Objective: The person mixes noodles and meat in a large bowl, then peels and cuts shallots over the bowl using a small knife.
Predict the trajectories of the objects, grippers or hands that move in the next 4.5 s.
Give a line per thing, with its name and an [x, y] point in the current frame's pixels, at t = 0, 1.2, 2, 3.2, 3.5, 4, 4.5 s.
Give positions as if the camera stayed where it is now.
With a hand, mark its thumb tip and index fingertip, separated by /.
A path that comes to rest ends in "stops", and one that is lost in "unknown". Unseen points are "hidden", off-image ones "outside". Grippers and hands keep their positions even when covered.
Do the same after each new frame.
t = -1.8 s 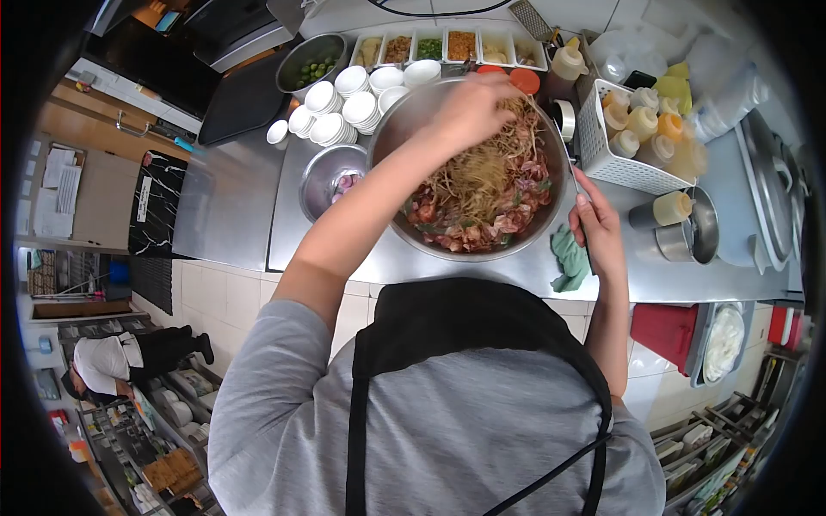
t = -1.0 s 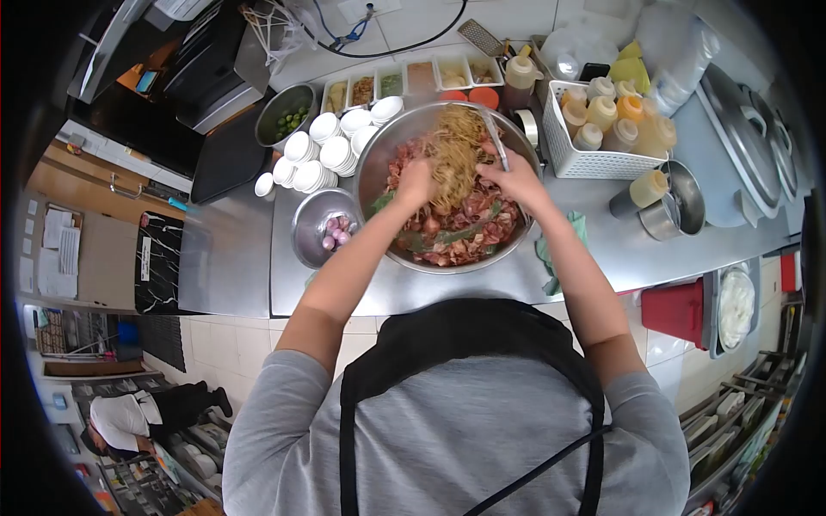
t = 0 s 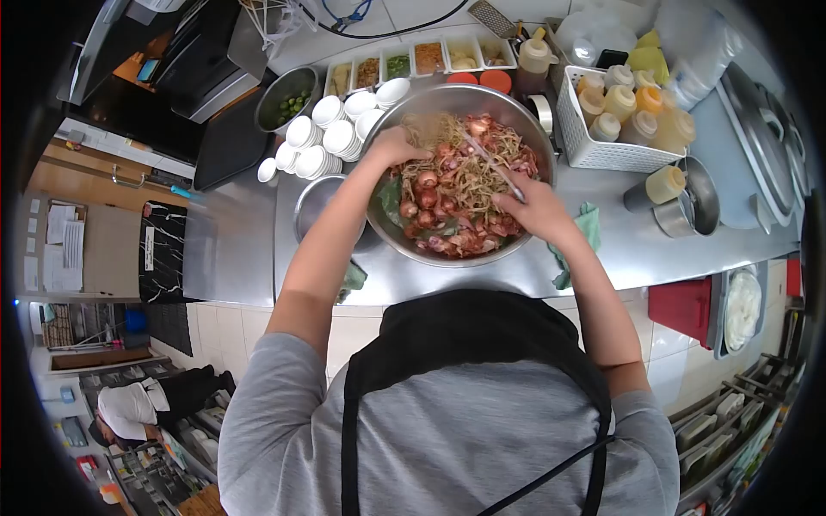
small knife with black handle: [503, 175] [445, 213] [478, 192] [447, 213] [453, 206] [485, 195] [463, 220]
large round shallot: hidden [411, 194] [422, 192] [438, 215] [440, 208] [434, 199] [432, 200]
left hand: [425, 158]/[411, 149] [408, 192]/[408, 181] [414, 201]/[412, 169] [436, 228]/[434, 196] [450, 223]/[439, 190] [428, 205]/[433, 179] [433, 211]/[433, 181]
right hand: [498, 198]/[502, 172] [463, 228]/[450, 207] [485, 210]/[477, 176] [464, 243]/[457, 211] [464, 237]/[459, 209] [494, 213]/[481, 192] [478, 235]/[474, 189]

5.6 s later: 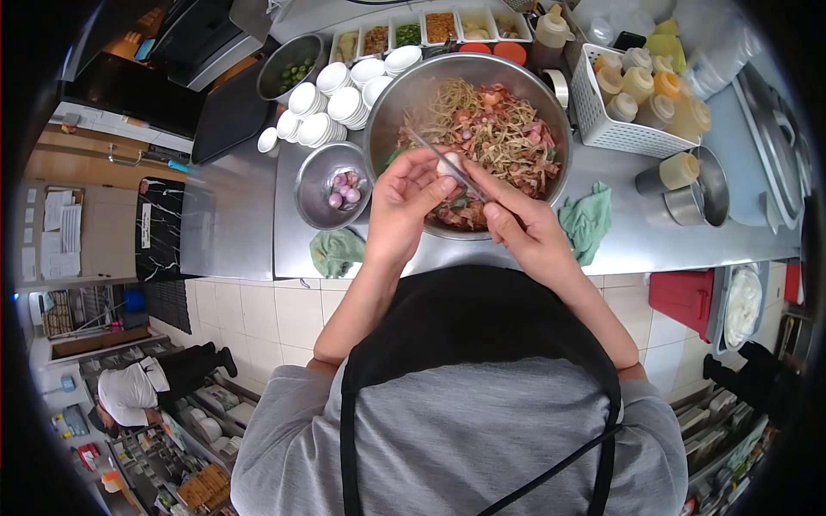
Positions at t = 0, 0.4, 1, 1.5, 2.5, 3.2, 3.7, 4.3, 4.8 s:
small knife with black handle: [470, 184] [492, 163] [467, 186] [471, 192] [471, 183] [502, 157] [499, 157] [484, 174] [484, 177]
right hand: [491, 207]/[475, 165] [507, 190]/[496, 150] [488, 212]/[471, 171] [489, 217]/[470, 171] [494, 203]/[475, 161] [517, 186]/[503, 147] [513, 187]/[501, 148] [501, 191]/[488, 151] [498, 195]/[487, 157]

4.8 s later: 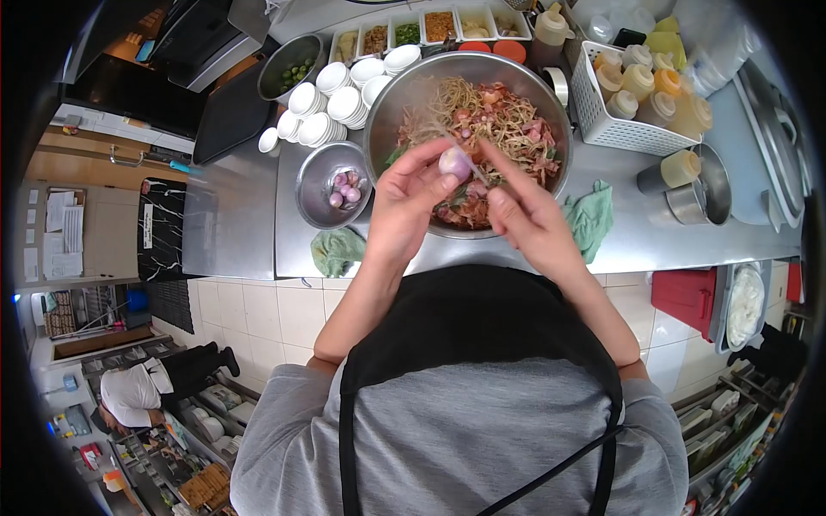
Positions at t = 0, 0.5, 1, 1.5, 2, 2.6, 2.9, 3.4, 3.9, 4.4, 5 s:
small knife with black handle: [481, 175] [510, 140] [510, 156] [515, 159] [451, 166] [461, 154] [486, 147] [469, 159] [505, 148] [465, 168] [462, 164]
large round shallot: [454, 164] [451, 163] [327, 167] hidden hidden hidden hidden hidden hidden hidden hidden
small shallot: hidden hidden hidden [425, 150] [429, 162] [449, 161] [430, 148] [446, 157] [455, 154] [447, 152] [444, 157]
left hand: [451, 179]/[451, 142] [441, 173]/[443, 139] [331, 170]/[324, 158] [423, 160]/[422, 149] [429, 161]/[429, 147] [450, 170]/[446, 153] [419, 152]/[425, 132] [442, 169]/[442, 143] [442, 162]/[447, 138] [446, 165]/[443, 137] [446, 165]/[439, 145]
right hand: [496, 193]/[484, 155] [518, 167]/[506, 133] [521, 175]/[510, 142] [526, 179]/[515, 146] [461, 180]/[452, 151] [465, 164]/[462, 148] [488, 156]/[484, 134] [483, 176]/[463, 146] [517, 170]/[503, 139] [484, 187]/[468, 144] [477, 186]/[468, 145]

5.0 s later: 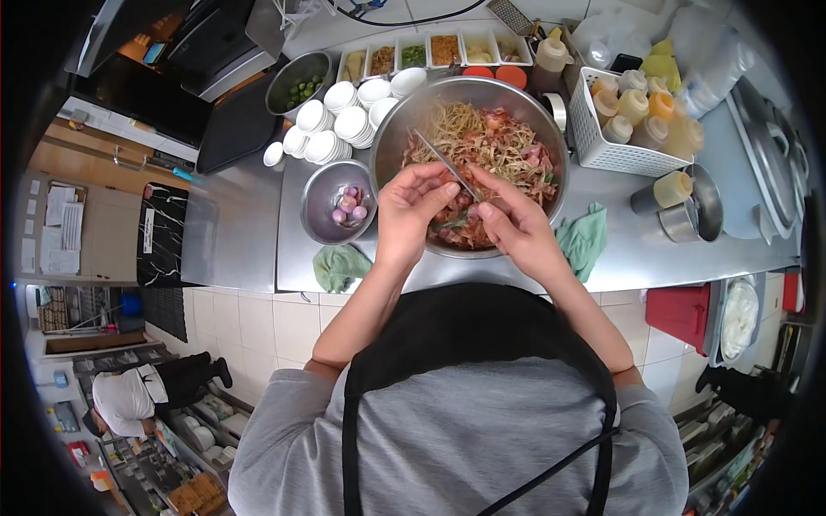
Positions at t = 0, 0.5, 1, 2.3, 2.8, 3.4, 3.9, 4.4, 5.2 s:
small knife with black handle: [467, 188] [470, 182] [492, 179] [484, 193] [490, 192] [495, 187] [492, 185] [494, 179] [489, 187]
small shallot: [450, 181] [459, 182] [463, 179] [461, 175] [464, 177] [466, 178] [465, 175] stops
left hand: [453, 189]/[447, 169] [466, 193]/[456, 162] [457, 185]/[450, 148] [460, 181]/[465, 157] [458, 182]/[460, 163] [457, 182]/[465, 161] [457, 179]/[463, 159] stops
right hand: [481, 209]/[473, 170] [481, 200]/[476, 170] [501, 192]/[487, 173] [501, 202]/[483, 175] [503, 200]/[485, 174] [508, 197]/[484, 180] [502, 199]/[483, 173] stops

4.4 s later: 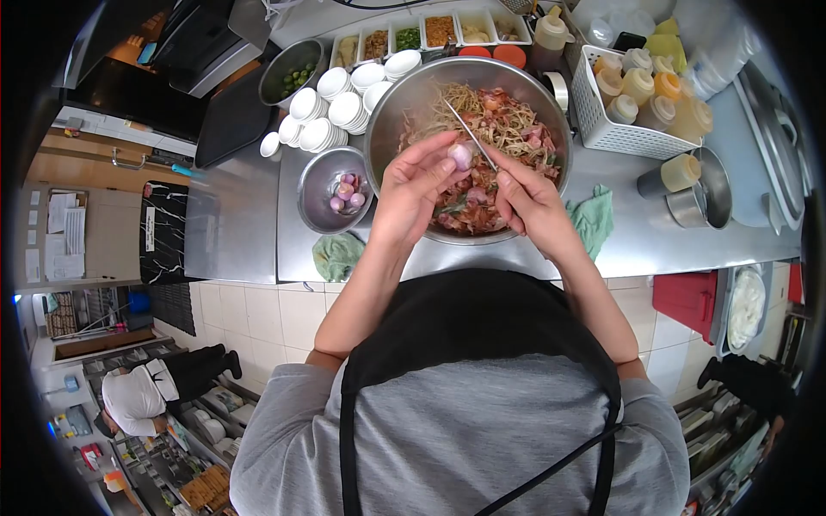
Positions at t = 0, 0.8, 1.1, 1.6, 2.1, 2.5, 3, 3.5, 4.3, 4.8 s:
small knife with black handle: [490, 161] [485, 170] [489, 165] [492, 166] [496, 160] [509, 144] [490, 167] [513, 155] [476, 172] [455, 180]
small shallot: [458, 156] [461, 154] [461, 154] [463, 156] [462, 157] [453, 154] [460, 157] [339, 191] hidden hidden
right hand: [499, 181]/[484, 154] [497, 184]/[480, 158] [504, 181]/[481, 160] [505, 180]/[486, 159] [506, 177]/[490, 149] [521, 166]/[513, 133] [501, 185]/[484, 164] [526, 175]/[516, 149] [488, 186]/[475, 155] [462, 194]/[454, 156]

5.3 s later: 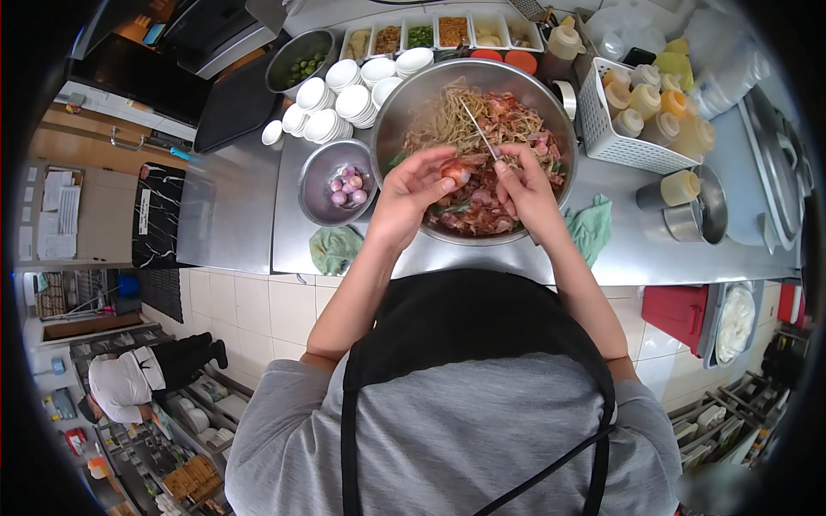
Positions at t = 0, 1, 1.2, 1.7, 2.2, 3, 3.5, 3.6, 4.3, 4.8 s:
small knife with black handle: [494, 156] [502, 176] [485, 188] [479, 186] [481, 175] [526, 156] [492, 178] stops
shallot: [454, 173] [467, 171] [463, 171] [459, 177] [470, 174] [465, 174] [471, 164] stops
left hand: [453, 183]/[455, 157] [462, 182]/[463, 152] [464, 183]/[460, 154] [462, 187]/[457, 165] [477, 190]/[468, 156] [458, 181]/[463, 147] [465, 176]/[468, 149] [462, 176]/[468, 152] [462, 173]/[473, 149] [463, 171]/[474, 144]
right hand: [496, 169]/[494, 155] [513, 199]/[508, 160] [498, 208]/[487, 171] [490, 206]/[484, 167] [489, 196]/[491, 177] [533, 174]/[525, 149] [507, 199]/[492, 159] [507, 199]/[492, 168] [511, 194]/[489, 169] [510, 188]/[494, 161]

